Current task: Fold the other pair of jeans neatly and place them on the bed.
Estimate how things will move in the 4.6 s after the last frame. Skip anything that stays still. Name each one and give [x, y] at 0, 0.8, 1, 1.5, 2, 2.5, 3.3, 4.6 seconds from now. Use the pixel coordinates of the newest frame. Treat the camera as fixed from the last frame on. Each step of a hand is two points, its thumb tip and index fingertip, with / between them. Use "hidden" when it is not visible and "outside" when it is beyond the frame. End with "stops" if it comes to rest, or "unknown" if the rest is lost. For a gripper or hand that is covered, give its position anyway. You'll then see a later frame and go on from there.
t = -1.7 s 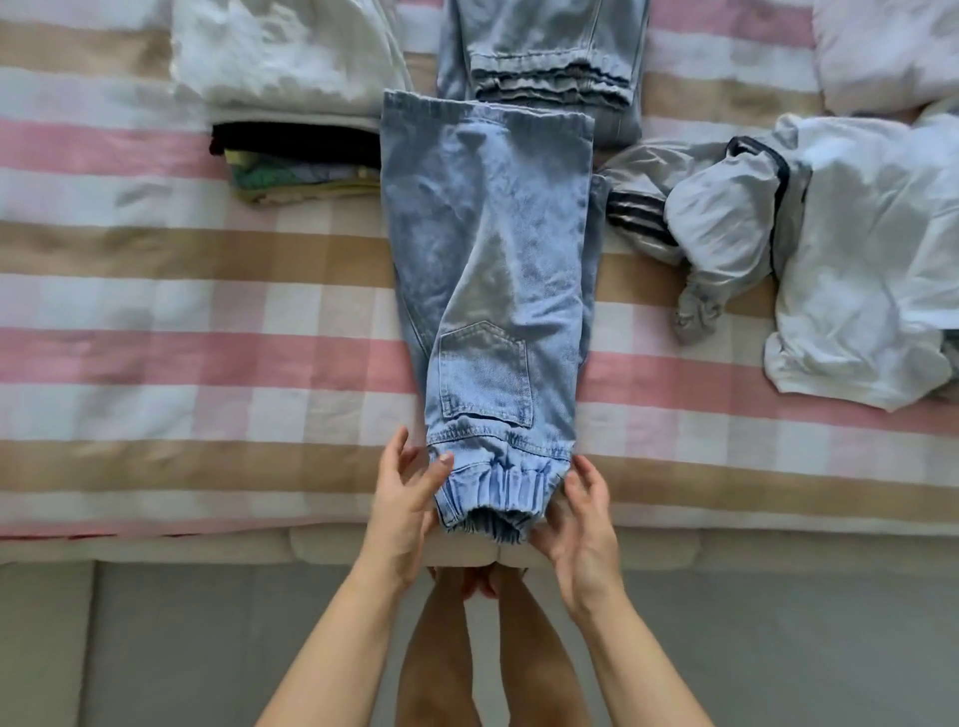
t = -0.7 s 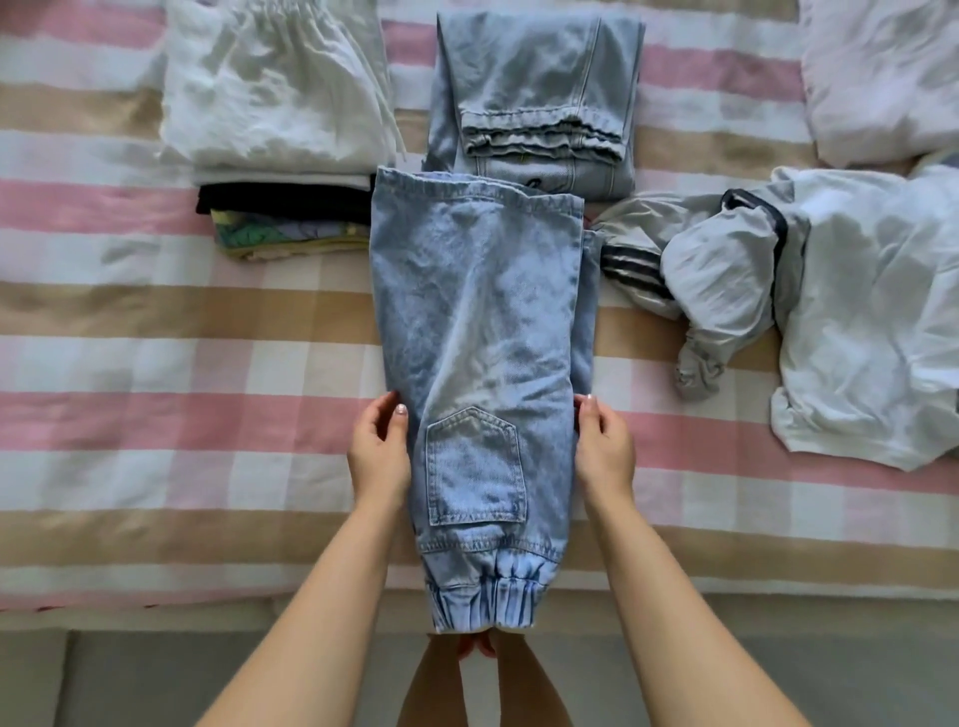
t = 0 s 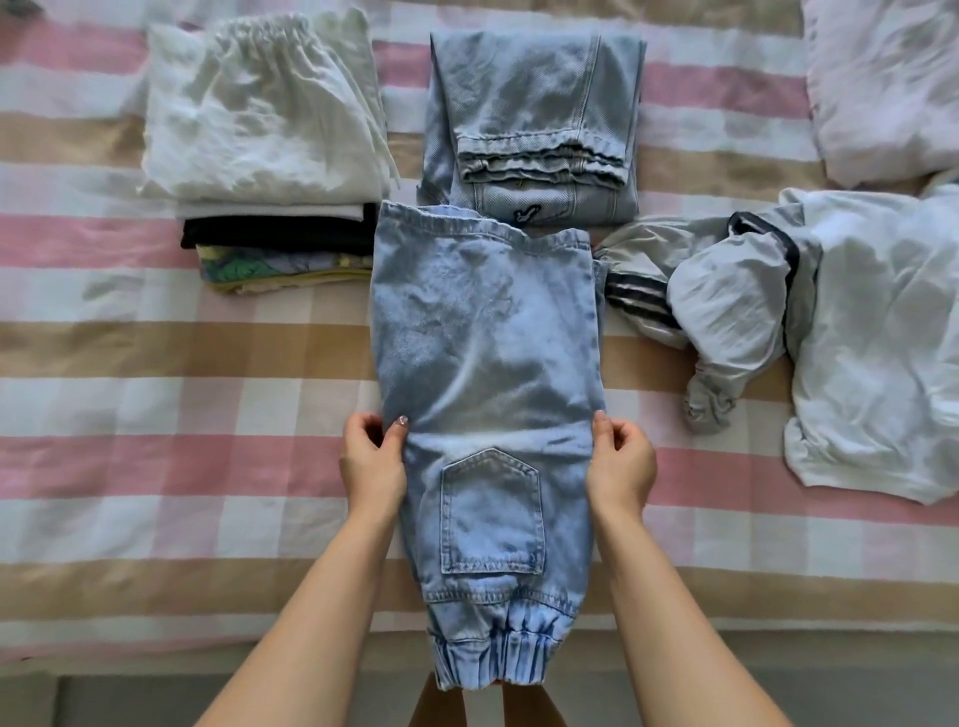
left hand: [397, 416]/[388, 422] [404, 282]/[396, 274] [404, 276]/[397, 278] [408, 278]/[414, 268] [417, 286]/[430, 288] [388, 267]/[388, 269] [358, 392]/[367, 385] [397, 229]/[397, 236]
right hand: [605, 410]/[594, 436] [597, 295]/[595, 305] [595, 299]/[608, 300] [584, 289]/[591, 293] [590, 281]/[593, 277] [584, 265]/[597, 251] [603, 397]/[600, 388] [583, 246]/[577, 230]

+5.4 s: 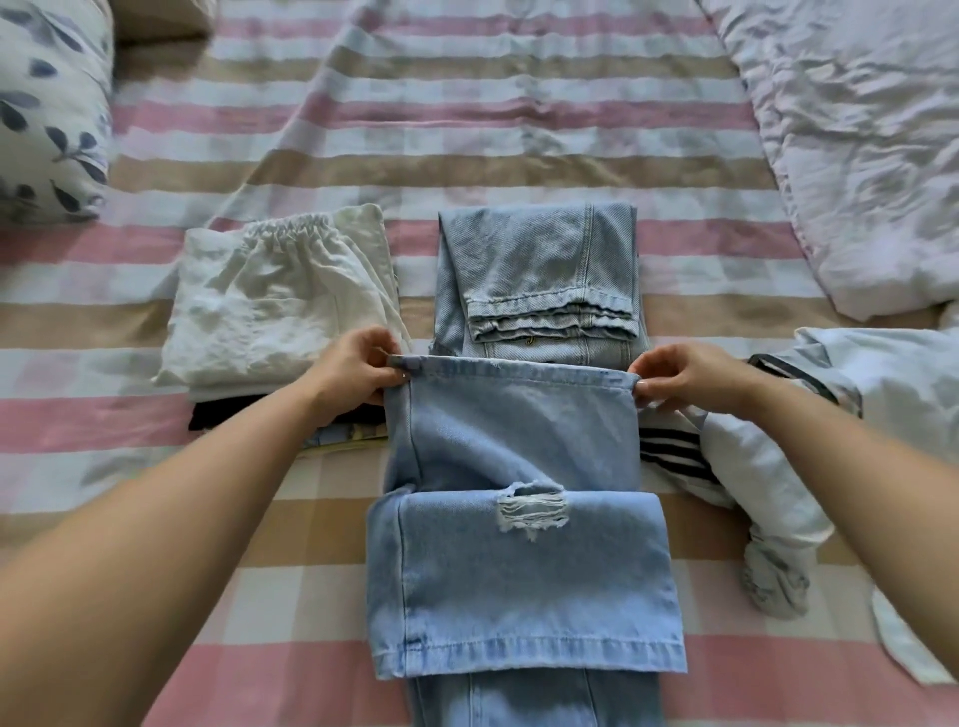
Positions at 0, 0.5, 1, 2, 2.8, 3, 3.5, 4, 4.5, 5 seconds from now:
light blue jeans with ripped knee: [524, 585] [540, 552] [540, 555] [534, 541] [533, 549] [536, 556] outside [545, 708] [532, 625] [531, 622]
left hand: [408, 375]/[398, 364] [410, 377]/[430, 348] [435, 448]/[454, 428] [417, 349]/[412, 347] outside outside/[504, 726] outside [464, 634]/[465, 638] [527, 579]/[526, 521] [454, 583]/[388, 540]
right hand: [634, 387]/[625, 385] [626, 373]/[636, 349] [636, 440]/[602, 427] [626, 341]/[643, 346] outside outside outside [600, 690]/[615, 581] [547, 591]/[544, 532] [592, 585]/[667, 548]

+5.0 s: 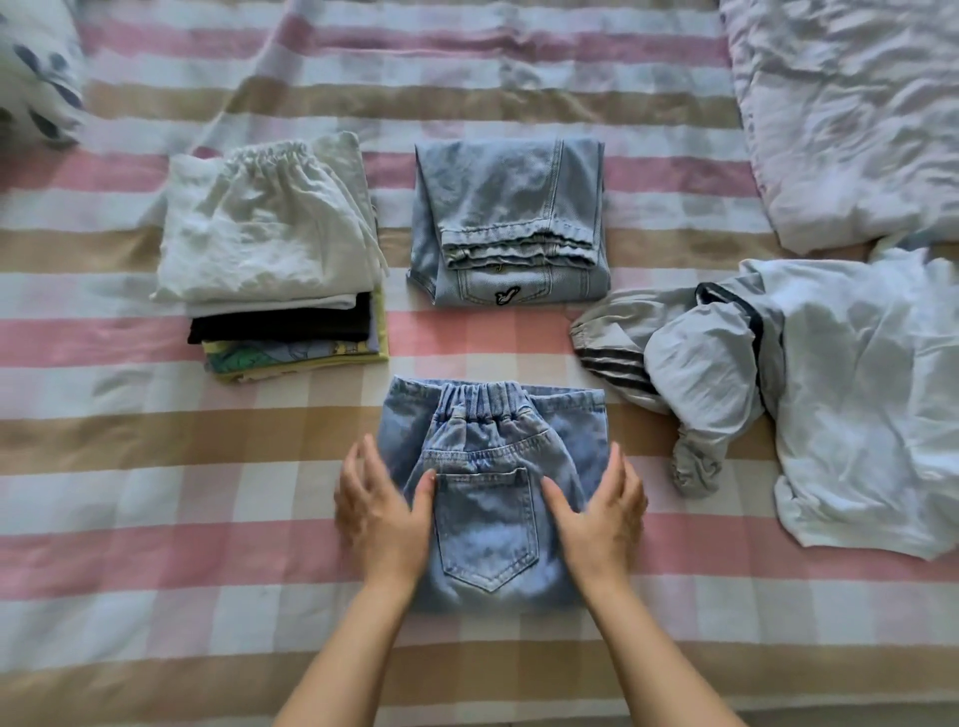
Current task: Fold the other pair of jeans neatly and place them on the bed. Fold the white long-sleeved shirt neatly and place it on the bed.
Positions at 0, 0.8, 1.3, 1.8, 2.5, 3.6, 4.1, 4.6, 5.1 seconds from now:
light blue jeans with ripped knee: [491, 498] [516, 204] [522, 189] [519, 200] stops
white long-sleeved shirt: [872, 402] [872, 402] [872, 402] [872, 402] [872, 402] outside outside outside outside
left hand: [428, 471]/[371, 438] [435, 189]/[412, 127] [456, 188]/[439, 189] [454, 223]/[418, 212] [839, 427]/[852, 422] [862, 429]/[901, 443] unknown
right hand: [544, 473]/[611, 446] [595, 197]/[623, 151] [596, 181]/[607, 188] [595, 226]/[615, 227] [896, 482]/[895, 459] outside unknown

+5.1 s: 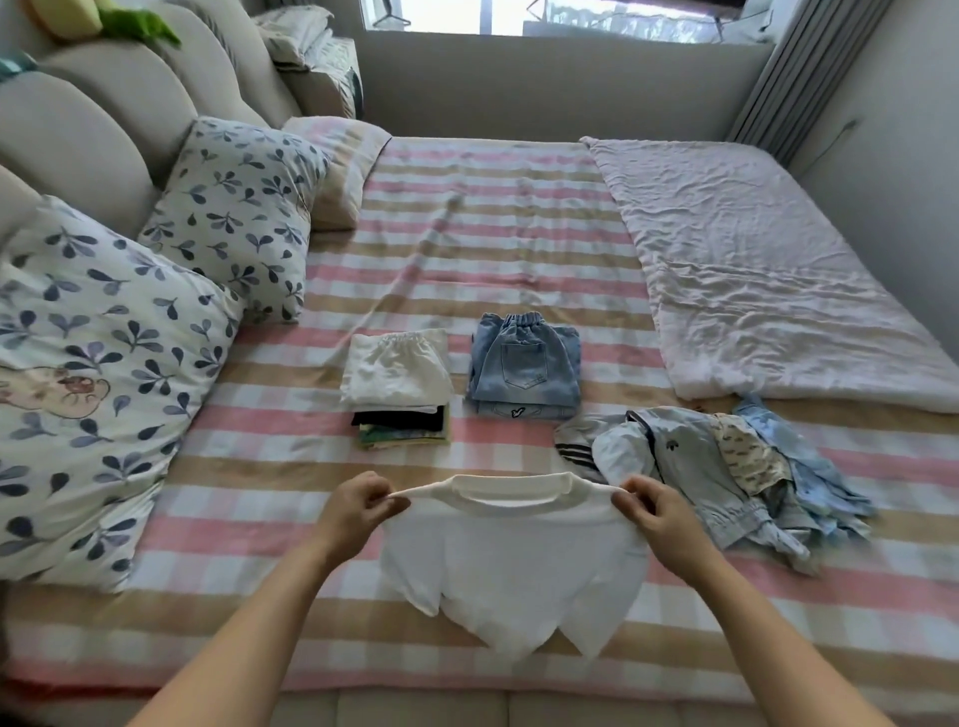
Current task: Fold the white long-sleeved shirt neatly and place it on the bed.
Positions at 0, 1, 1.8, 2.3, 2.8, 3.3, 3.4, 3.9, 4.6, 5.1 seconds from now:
white long-sleeved shirt: [512, 558] [479, 535] [467, 533] [472, 526] [472, 529] [491, 521] [487, 521] [463, 539] [465, 543] [467, 546]
left hand: [405, 498]/[385, 513] [403, 454]/[388, 473] [418, 449]/[408, 440] [558, 513]/[563, 512] [588, 531]/[587, 526] [609, 520]/[609, 508] [607, 520]/[607, 495] [516, 568]/[527, 559] [524, 604]/[533, 586] [462, 576]/[467, 560]
right hand: [609, 496]/[617, 513] [550, 455]/[553, 464] [536, 446]/[541, 438] [608, 548]/[605, 541] [616, 591]/[622, 604] [693, 564]/[702, 568] [696, 572]/[706, 569] [552, 617]/[562, 610] [602, 670]/[599, 671] [529, 601]/[525, 590]

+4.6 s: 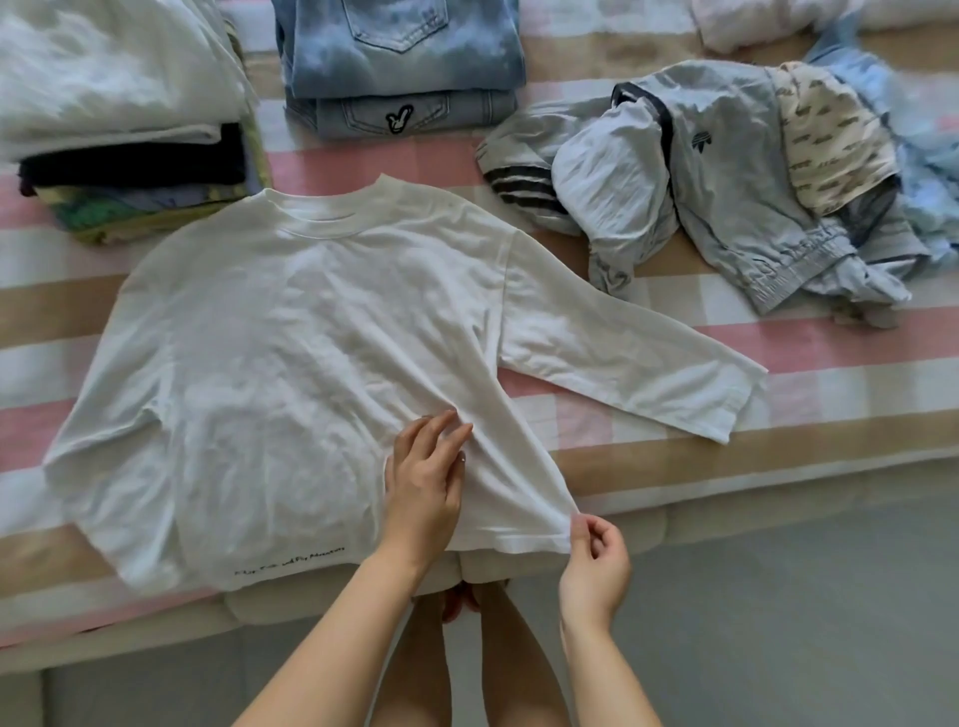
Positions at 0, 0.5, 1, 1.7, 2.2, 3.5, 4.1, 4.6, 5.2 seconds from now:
white long-sleeved shirt: [342, 382] [339, 391] [339, 391] [300, 394] [237, 394] [230, 372] [189, 376] [185, 390] [339, 380]
left hand: [455, 457]/[466, 427] [332, 449]/[337, 418] [199, 561]/[177, 545] [118, 562]/[113, 570] outside outside outside outside [150, 270]/[153, 279]
right hand: [580, 514]/[577, 519] [459, 462]/[448, 453] [215, 507]/[194, 505] [79, 436]/[72, 423] [78, 442]/[57, 436] [57, 310]/[60, 290] outside [172, 270]/[176, 301] [444, 253]/[462, 216]

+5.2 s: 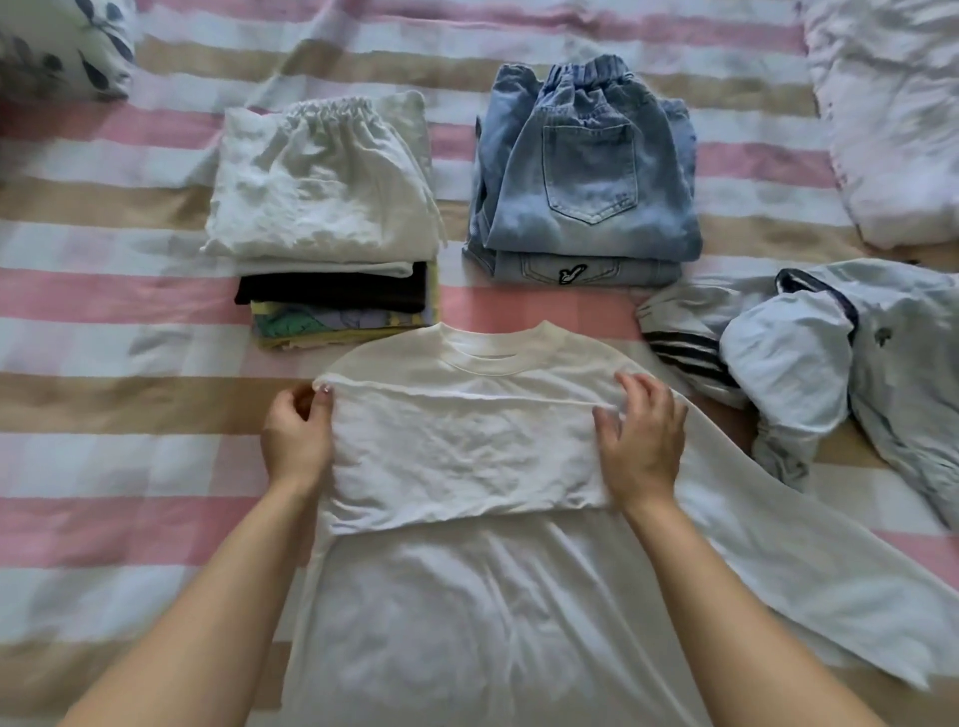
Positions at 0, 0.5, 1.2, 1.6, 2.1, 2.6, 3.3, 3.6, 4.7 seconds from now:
white long-sleeved shirt: [487, 532] [461, 507] [508, 519] [548, 499] [610, 526] [538, 541] [456, 511] [459, 508] [466, 488]
left hand: [322, 383]/[315, 388] [297, 348]/[292, 360] [676, 451]/[678, 441] [851, 565]/[850, 556] [957, 590]/[947, 594] [652, 384]/[679, 398] [326, 402]/[319, 403] [313, 347]/[303, 342] [315, 648]/[280, 621]
right hand: [600, 406]/[620, 372] [584, 336]/[598, 338] [785, 504]/[787, 481] [884, 608]/[927, 614] [908, 601]/[924, 605] [760, 496]/[752, 478] [589, 361]/[625, 343] [589, 333]/[590, 334] [649, 664]/[673, 629]

